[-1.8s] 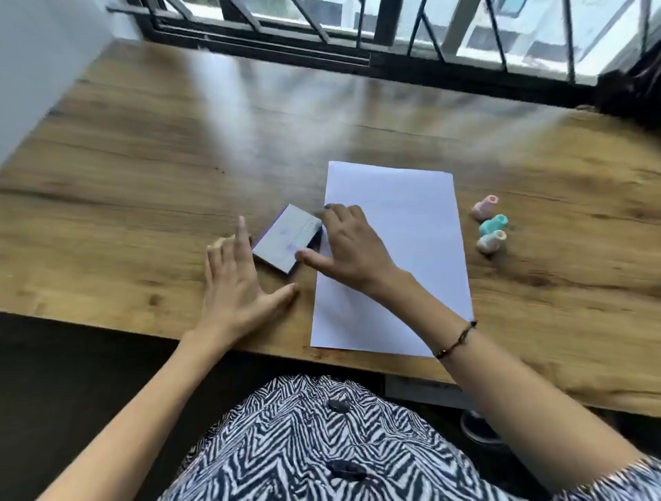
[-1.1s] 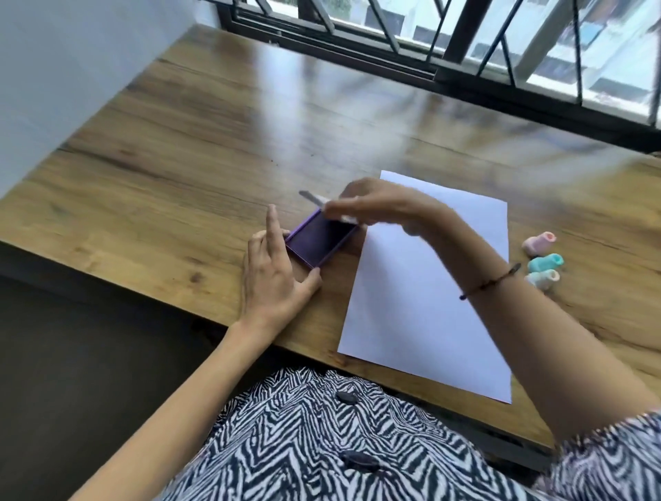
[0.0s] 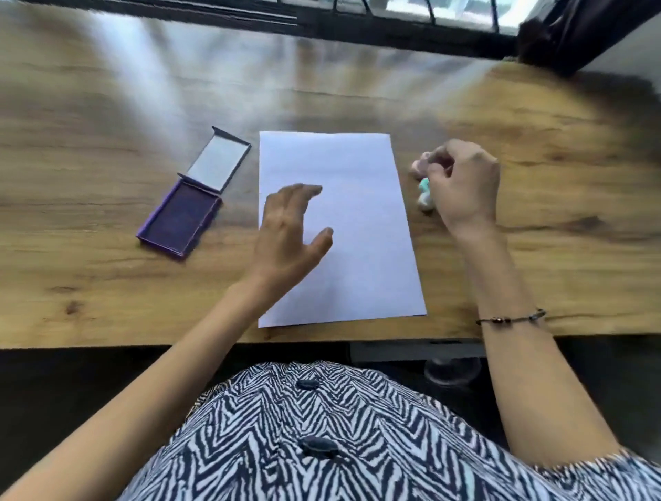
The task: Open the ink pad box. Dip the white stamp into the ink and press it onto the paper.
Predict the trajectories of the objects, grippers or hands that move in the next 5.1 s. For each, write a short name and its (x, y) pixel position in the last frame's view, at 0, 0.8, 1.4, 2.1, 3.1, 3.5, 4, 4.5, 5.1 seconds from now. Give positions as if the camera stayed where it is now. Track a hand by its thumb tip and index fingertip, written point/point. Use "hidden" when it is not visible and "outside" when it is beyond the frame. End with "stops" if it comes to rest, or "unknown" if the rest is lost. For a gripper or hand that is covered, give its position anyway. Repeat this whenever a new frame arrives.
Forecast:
white stamp: (426, 200) (367, 192) (180, 212) (173, 209) (310, 202) (272, 179) (262, 182) hidden hidden
white sheet of paper: (339, 222) (339, 222) (339, 222) (339, 222) (356, 251) (358, 258) stops
white stamp cap: hidden (358, 193) (172, 218) (131, 240) (259, 202) (281, 229) (281, 232) stops
left hand: (325, 228)/(317, 187) (344, 211)/(348, 184) (173, 223)/(178, 213) (136, 237)/(142, 240) (260, 209)/(263, 199) (280, 233)/(275, 219) (280, 237)/(273, 223) stops
right hand: (437, 164)/(429, 162) (366, 189)/(371, 180) (190, 210)/(176, 205) (177, 198)/(164, 201) (309, 199)/(310, 192) (272, 181)/(269, 174) (266, 174)/(259, 170) stops

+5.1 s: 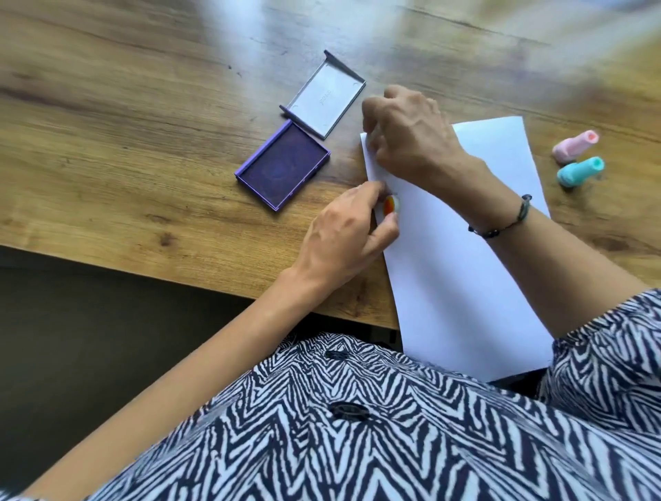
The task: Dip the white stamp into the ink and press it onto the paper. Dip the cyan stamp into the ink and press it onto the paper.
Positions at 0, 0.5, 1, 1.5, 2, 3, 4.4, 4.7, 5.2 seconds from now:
white stamp: hidden (425, 145) (438, 158) (444, 174) (401, 80) (407, 82) stops
cyan stamp: (579, 172) (579, 172) (579, 172) (579, 172) (579, 172) (515, 159) (288, 165) (381, 107) (406, 148)
white stamp cap: (390, 206) (389, 192) (391, 166) (420, 173) hidden hidden hidden hidden hidden
cyan stamp cap: hidden hidden hidden hidden hidden (494, 159) (263, 193) (337, 184) (401, 197)
left hand: (393, 210)/(386, 191) (391, 197)/(385, 184) (395, 175)/(399, 160) (416, 179)/(428, 158) (387, 143)/(380, 120) (478, 177)/(484, 154) (268, 196)/(271, 188) (338, 191)/(339, 172) (402, 199)/(397, 178)
right hand: (382, 124)/(370, 122) (410, 142)/(419, 137) (423, 149)/(430, 142) (425, 164)/(431, 160) (412, 72)/(411, 62) (522, 153)/(529, 139) (304, 155)/(287, 140) (377, 113)/(373, 97) (412, 151)/(401, 138)

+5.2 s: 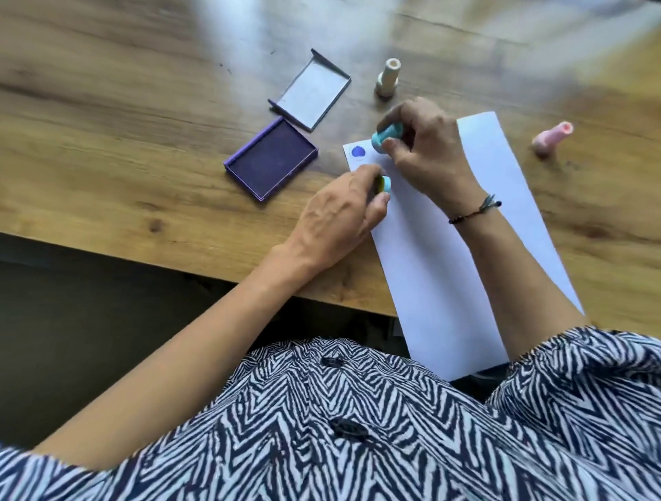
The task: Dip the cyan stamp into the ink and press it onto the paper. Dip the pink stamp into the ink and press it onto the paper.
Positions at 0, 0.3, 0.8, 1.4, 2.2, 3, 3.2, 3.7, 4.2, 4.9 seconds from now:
cyan stamp: (387, 136) (384, 135) (377, 140) (379, 138) (415, 156) (434, 75) (421, 82) (420, 87) stops
pink stamp: (552, 137) (552, 137) (552, 137) (552, 137) (552, 137) (552, 137) (552, 137) (550, 133) (405, 135) (361, 125)
cyan stamp cap: (383, 184) (383, 184) (381, 185) (380, 187) (383, 156) hidden hidden hidden hidden hidden
pink stamp cap: hidden hidden hidden hidden hidden hidden hidden hidden (388, 135) (256, 190)
left hand: (384, 185)/(379, 166) (385, 186)/(380, 167) (383, 188)/(377, 166) (386, 187)/(377, 171) (387, 167)/(391, 148) (402, 103)/(399, 86) (399, 115)/(398, 88) (443, 142)/(445, 114) (393, 142)/(396, 130) (265, 194)/(263, 188)
right hand: (394, 141)/(384, 129) (395, 136)/(382, 125) (379, 140)/(373, 129) (383, 140)/(374, 128) (409, 158)/(407, 147) (431, 70)/(434, 65) (422, 81)/(427, 69) (557, 132)/(557, 120) (388, 134)/(397, 135) (270, 153)/(262, 144)

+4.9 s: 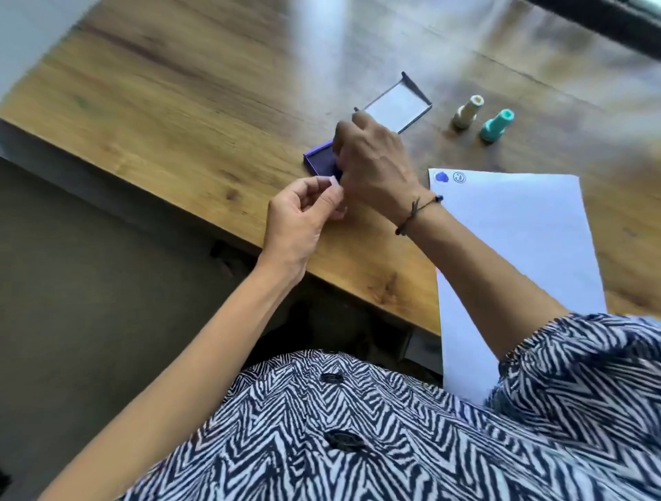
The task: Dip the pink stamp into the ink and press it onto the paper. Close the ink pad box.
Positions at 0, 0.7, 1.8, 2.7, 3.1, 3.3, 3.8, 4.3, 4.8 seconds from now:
purple ink pad box: (325, 160) (325, 160) (325, 160) (325, 160) (325, 160) (325, 160) (325, 160) (325, 160) (357, 173)
pink stamp: (447, 145) (409, 129) (484, 173) (497, 168) (529, 195) (519, 195) (516, 197) (528, 138) (526, 141)
pink stamp cap: (333, 182) (355, 187) (467, 221) (466, 222) (467, 215) (475, 193) (498, 189) hidden hidden
left hand: (339, 187)/(339, 181) (363, 194)/(362, 187) (470, 224)/(465, 206) (469, 228)/(465, 208) (472, 220)/(466, 205) (475, 203)/(474, 186) (494, 196)/(492, 184) (473, 137)/(463, 126) (416, 126)/(393, 75)
right hand: (349, 153)/(342, 143) (399, 133)/(396, 124) (491, 171)/(484, 164) (494, 168)/(489, 163) (513, 187)/(524, 186) (506, 188)/(510, 186) (500, 189)/(503, 189) (535, 137)/(530, 135) (494, 76)/(503, 79)

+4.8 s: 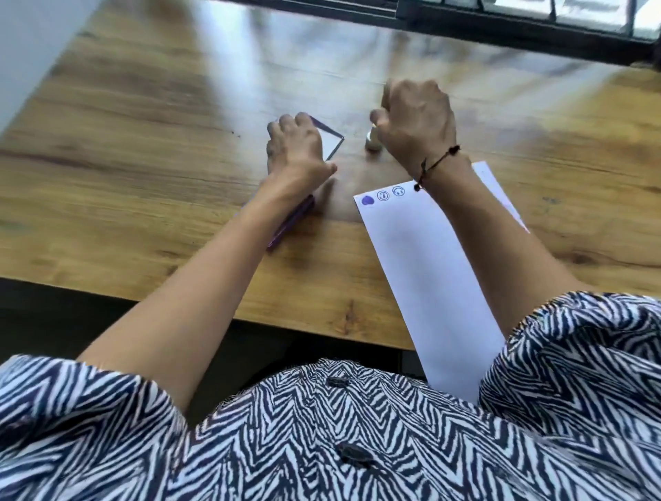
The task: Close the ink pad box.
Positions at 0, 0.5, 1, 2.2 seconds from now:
purple ink pad box: (296, 215) (272, 211) (259, 203) (242, 215)
left hand: (334, 161)/(299, 123) (314, 137)/(282, 93) (292, 196)/(260, 154) (227, 194)/(234, 170)
right hand: (381, 106)/(391, 105) (348, 98)/(329, 144) (260, 177)/(274, 171) (241, 227)/(271, 186)

